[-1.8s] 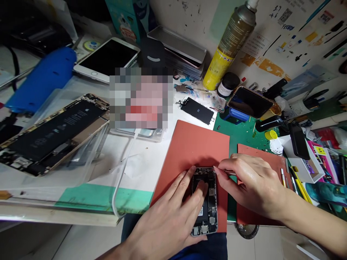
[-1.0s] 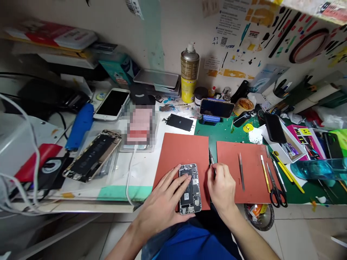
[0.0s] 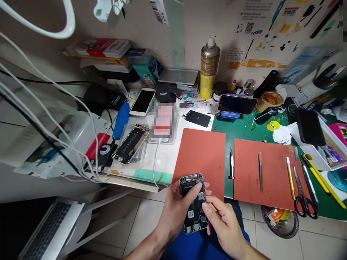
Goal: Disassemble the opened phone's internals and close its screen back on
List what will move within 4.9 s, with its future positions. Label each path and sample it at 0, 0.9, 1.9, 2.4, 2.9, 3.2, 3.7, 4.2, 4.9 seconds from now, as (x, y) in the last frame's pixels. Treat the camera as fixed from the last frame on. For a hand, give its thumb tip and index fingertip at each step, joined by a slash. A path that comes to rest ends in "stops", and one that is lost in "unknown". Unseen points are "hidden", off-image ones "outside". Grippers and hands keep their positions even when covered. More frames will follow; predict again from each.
opened silver phone body: (194, 203) (200, 202) (209, 177) stops
precision screwdriver with red cap: (232, 162) (232, 162) (231, 159) (261, 169) (277, 195) (300, 205) (303, 212) (274, 178) (223, 156)
left hand: (204, 181)/(204, 182) (203, 179)/(204, 179) (203, 181)/(208, 165) (199, 149)/(204, 144) (241, 139)/(238, 144) (279, 125)/(280, 131) (286, 121)/(285, 125) (225, 150)/(227, 145) (205, 179)/(209, 169)
right hand: (203, 205)/(195, 208) (210, 203)/(202, 201) (235, 170)/(235, 175) (273, 176)/(276, 176) (282, 186)/(275, 189) (288, 197)/(277, 199) (301, 202)/(291, 203) (261, 181)/(277, 171) (227, 160)/(230, 152)

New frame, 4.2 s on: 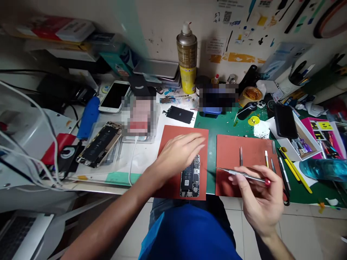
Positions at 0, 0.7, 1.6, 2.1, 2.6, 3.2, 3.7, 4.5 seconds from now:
precision screwdriver with red cap: (244, 176) (201, 155) (194, 155) (197, 154) (196, 156) stops
left hand: (204, 148)/(206, 142) (185, 179)/(190, 168) stops
right hand: (237, 177)/(251, 167) (206, 158)/(208, 150) (199, 154)/(200, 160) (199, 153)/(200, 156) (199, 152)/(201, 160) (201, 153)/(206, 158) (201, 154)/(206, 159) (202, 158)/(204, 160)

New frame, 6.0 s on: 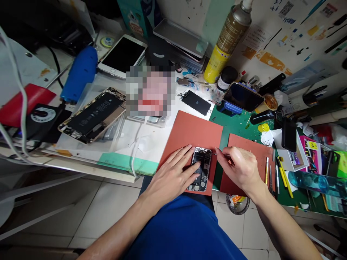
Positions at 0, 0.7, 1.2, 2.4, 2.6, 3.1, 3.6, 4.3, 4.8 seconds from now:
opened silver phone body: (200, 170) (200, 170) (202, 171) (194, 181) (195, 185) (195, 191) (197, 185) (287, 128) (212, 170)
precision screwdriver with red cap: (226, 156) (225, 156) (236, 156) (222, 155) stops
left hand: (196, 173)/(200, 163) (196, 174)/(200, 163) (190, 176)/(196, 174) (196, 174)/(194, 175) (201, 178)/(194, 188) (199, 182)/(180, 201) (201, 178)/(190, 189) (282, 130)/(280, 132) (226, 163)/(213, 165)
right hand: (221, 151)/(224, 160) (222, 151)/(221, 160) (237, 159)/(237, 164) (204, 190)/(195, 190) (204, 190)/(196, 198) (204, 190)/(197, 201) (206, 186)/(197, 191) (248, 180)/(235, 177) (223, 177)/(209, 176)

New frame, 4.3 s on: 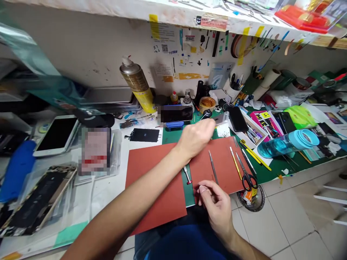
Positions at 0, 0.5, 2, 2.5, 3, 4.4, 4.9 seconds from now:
opened silver phone body: (213, 123) (161, 196) (157, 201) (157, 200) (158, 200) hidden (153, 202)
metal tweezers: (213, 167) (213, 167) hidden (181, 207) (184, 197) (229, 138) (218, 159)
left hand: (209, 127)/(211, 128) (161, 186)/(160, 191) (158, 193)/(160, 191) (159, 192)/(161, 194) (160, 192)/(162, 194) unknown
right hand: (201, 186)/(196, 187) (176, 196)/(170, 200) unknown

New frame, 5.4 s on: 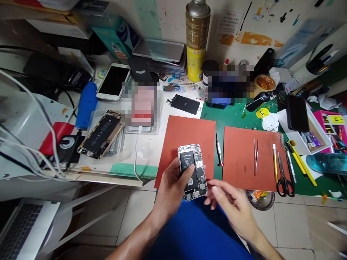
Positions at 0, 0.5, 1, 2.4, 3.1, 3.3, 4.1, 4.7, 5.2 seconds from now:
opened silver phone body: (192, 172) (193, 173) (197, 175) (200, 178) (199, 178) (198, 180) (191, 167) (192, 148) (180, 166)
left hand: (195, 164)/(195, 162) (197, 168)/(197, 159) (208, 180)/(204, 163) (212, 185)/(206, 163) (210, 183)/(205, 165) (208, 179)/(205, 167) (178, 159)/(187, 156) (174, 164)/(177, 171) (185, 159)/(184, 150)
right hand: (217, 189)/(208, 186) (208, 190)/(198, 192) (209, 184)/(202, 191) (208, 186)/(201, 192) (208, 188)/(198, 191) (208, 190)/(197, 193) (196, 173)/(193, 174) (191, 153)/(196, 161) unknown

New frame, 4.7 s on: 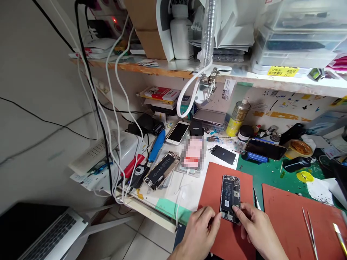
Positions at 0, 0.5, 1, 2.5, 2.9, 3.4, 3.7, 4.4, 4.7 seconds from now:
opened silver phone body: (230, 199) (223, 218) (218, 225) (231, 217) stops
phone screen assembly: (223, 155) (223, 155) (223, 155) (224, 151) (251, 236) (234, 217) (234, 219) (234, 225) (234, 225)
left hand: (217, 213)/(218, 222) (231, 210)/(225, 199) (224, 211)/(231, 202) (227, 220)/(220, 196) (235, 228)/(232, 213) (223, 217)/(219, 227) (222, 219)/(220, 227) (224, 232)/(226, 232) (225, 230)/(227, 233)

